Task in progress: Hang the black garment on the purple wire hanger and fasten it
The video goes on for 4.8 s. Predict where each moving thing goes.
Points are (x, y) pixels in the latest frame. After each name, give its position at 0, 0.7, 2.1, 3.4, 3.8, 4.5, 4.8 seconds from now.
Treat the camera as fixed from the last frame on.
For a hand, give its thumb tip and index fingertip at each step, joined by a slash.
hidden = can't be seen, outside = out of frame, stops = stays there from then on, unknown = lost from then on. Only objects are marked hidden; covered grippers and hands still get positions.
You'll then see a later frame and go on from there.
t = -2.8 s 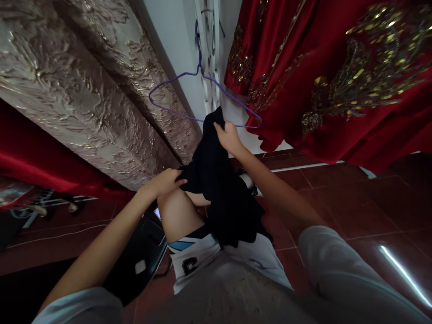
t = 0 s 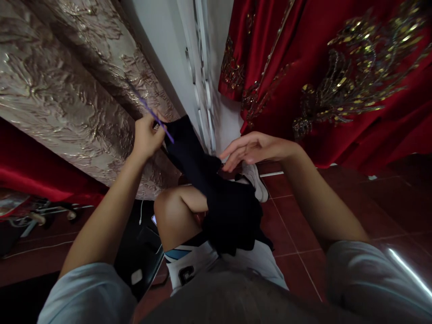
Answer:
black garment: (219, 193) (213, 164) (217, 158) (225, 173) (229, 192) (217, 185) (213, 182)
purple wire hanger: (154, 117) (231, 90) (209, 102) stops
left hand: (170, 124)/(166, 125) (153, 142)/(176, 148) (218, 190)/(217, 195) (171, 146)/(171, 150) (204, 153)/(203, 155) (186, 185)/(180, 185) (156, 159)/(159, 160)
right hand: (245, 166)/(221, 159) (252, 135)/(270, 110) (217, 187)/(218, 195) (207, 157)/(210, 164) (229, 173)/(236, 166) (221, 122)/(220, 121) (231, 130)/(232, 135)

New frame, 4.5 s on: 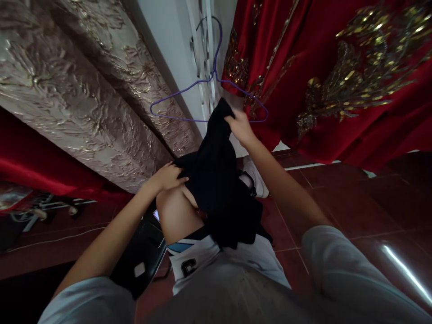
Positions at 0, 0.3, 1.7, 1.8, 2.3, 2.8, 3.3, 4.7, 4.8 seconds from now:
black garment: (219, 180) (216, 177) (233, 148) (237, 147) (229, 188) (212, 182) (223, 149) (221, 150) (221, 152)
purple wire hanger: (213, 92) (213, 92) (217, 81) (218, 79) (171, 86) (168, 134) (194, 79) (202, 91) (202, 91)
left hand: (189, 180)/(183, 179) (158, 153)/(161, 154) (177, 104)/(172, 100) (182, 98)/(177, 91) (186, 105)/(196, 108) (165, 121)/(160, 114) (202, 160)/(206, 145) (220, 185)/(221, 182) (221, 185)/(223, 183)
right hand: (225, 116)/(223, 115) (234, 124)/(236, 129) (325, 75)/(282, 104) (303, 78)/(283, 104) (241, 184)/(234, 184) (243, 123)/(242, 132) (293, 69)/(283, 81) (224, 183)/(225, 183) (225, 184)/(226, 187)

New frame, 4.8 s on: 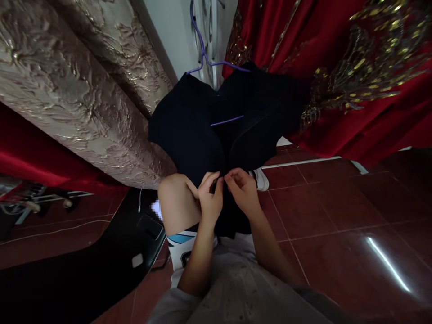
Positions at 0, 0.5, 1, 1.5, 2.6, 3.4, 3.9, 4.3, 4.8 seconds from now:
black garment: (221, 144) (216, 139) (221, 146) (223, 154) (213, 176) (231, 149) (232, 148) (237, 133) (224, 186)
purple wire hanger: (206, 74) (206, 74) (206, 74) (206, 74) (206, 74) (212, 66) (207, 62) (201, 57) (185, 107)
left hand: (220, 178)/(222, 176) (225, 171)/(226, 172) (219, 110)/(218, 103) unknown
right hand: (225, 177)/(226, 180) (228, 108)/(227, 122) (224, 98)/(225, 115) (203, 145)/(208, 153) (214, 120)/(210, 121) (276, 94)/(281, 74) unknown

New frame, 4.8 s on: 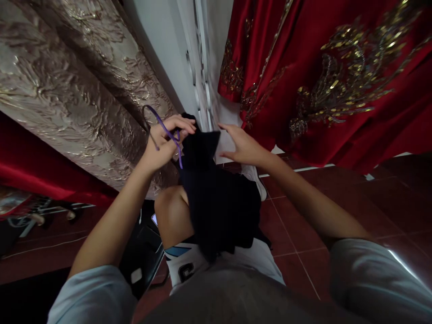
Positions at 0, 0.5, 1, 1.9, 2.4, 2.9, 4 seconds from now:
black garment: (217, 198) (208, 166) (216, 159) (221, 152) (222, 153) (215, 157) (228, 165)
purple wire hanger: (171, 139) (221, 94) (205, 91) (210, 99) stops
left hand: (191, 132)/(193, 135) (165, 138)/(178, 137) (182, 161)/(177, 155) (221, 194)/(223, 190) (220, 191)/(223, 193) (221, 181)/(223, 180) (184, 148)/(182, 154)
right hand: (219, 156)/(215, 130) (241, 140)/(259, 109) (248, 127)/(250, 95) (222, 186)/(231, 204) (228, 188)/(229, 193) (218, 111)/(218, 120) (219, 160)/(221, 165)

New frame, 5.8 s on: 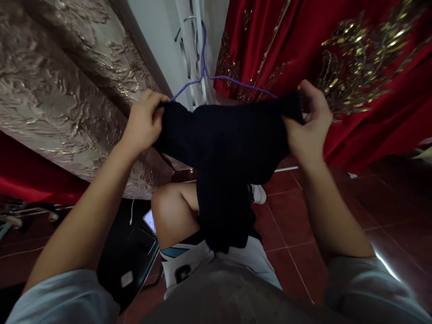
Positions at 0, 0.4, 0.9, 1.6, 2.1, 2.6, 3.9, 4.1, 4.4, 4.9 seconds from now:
black garment: (226, 157) (233, 161) (230, 152) (215, 162) (196, 200) (203, 155) (215, 153) (216, 151) (214, 150) (210, 161)
purple wire hanger: (206, 86) (203, 85) (206, 81) (211, 65) (157, 158) (155, 74) (190, 98) stops
left hand: (173, 109)/(172, 106) (173, 103)/(173, 99) (181, 97)/(183, 91) (159, 92)/(184, 97) (160, 163)/(170, 166) (135, 137)/(125, 108) (207, 193)/(199, 182) (216, 193)/(214, 189) (215, 187)/(215, 187) (200, 134)/(194, 129)

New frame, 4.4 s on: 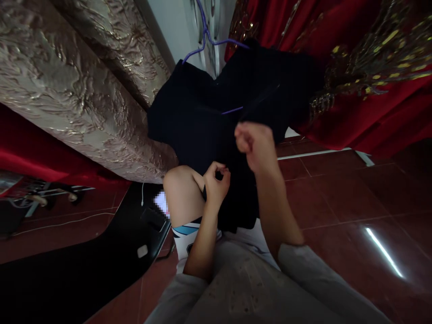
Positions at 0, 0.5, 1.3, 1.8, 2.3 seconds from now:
black garment: (226, 131) (225, 140) (236, 145) (228, 183) (215, 170)
left hand: (226, 170)/(226, 170) (214, 108)/(207, 103) (188, 138)/(188, 140) (217, 150)/(222, 147) (157, 159)/(162, 159)
right hand: (238, 124)/(238, 138) (220, 83)/(221, 105) (237, 148)/(236, 157) (210, 149)/(209, 151) (222, 117)/(214, 111)

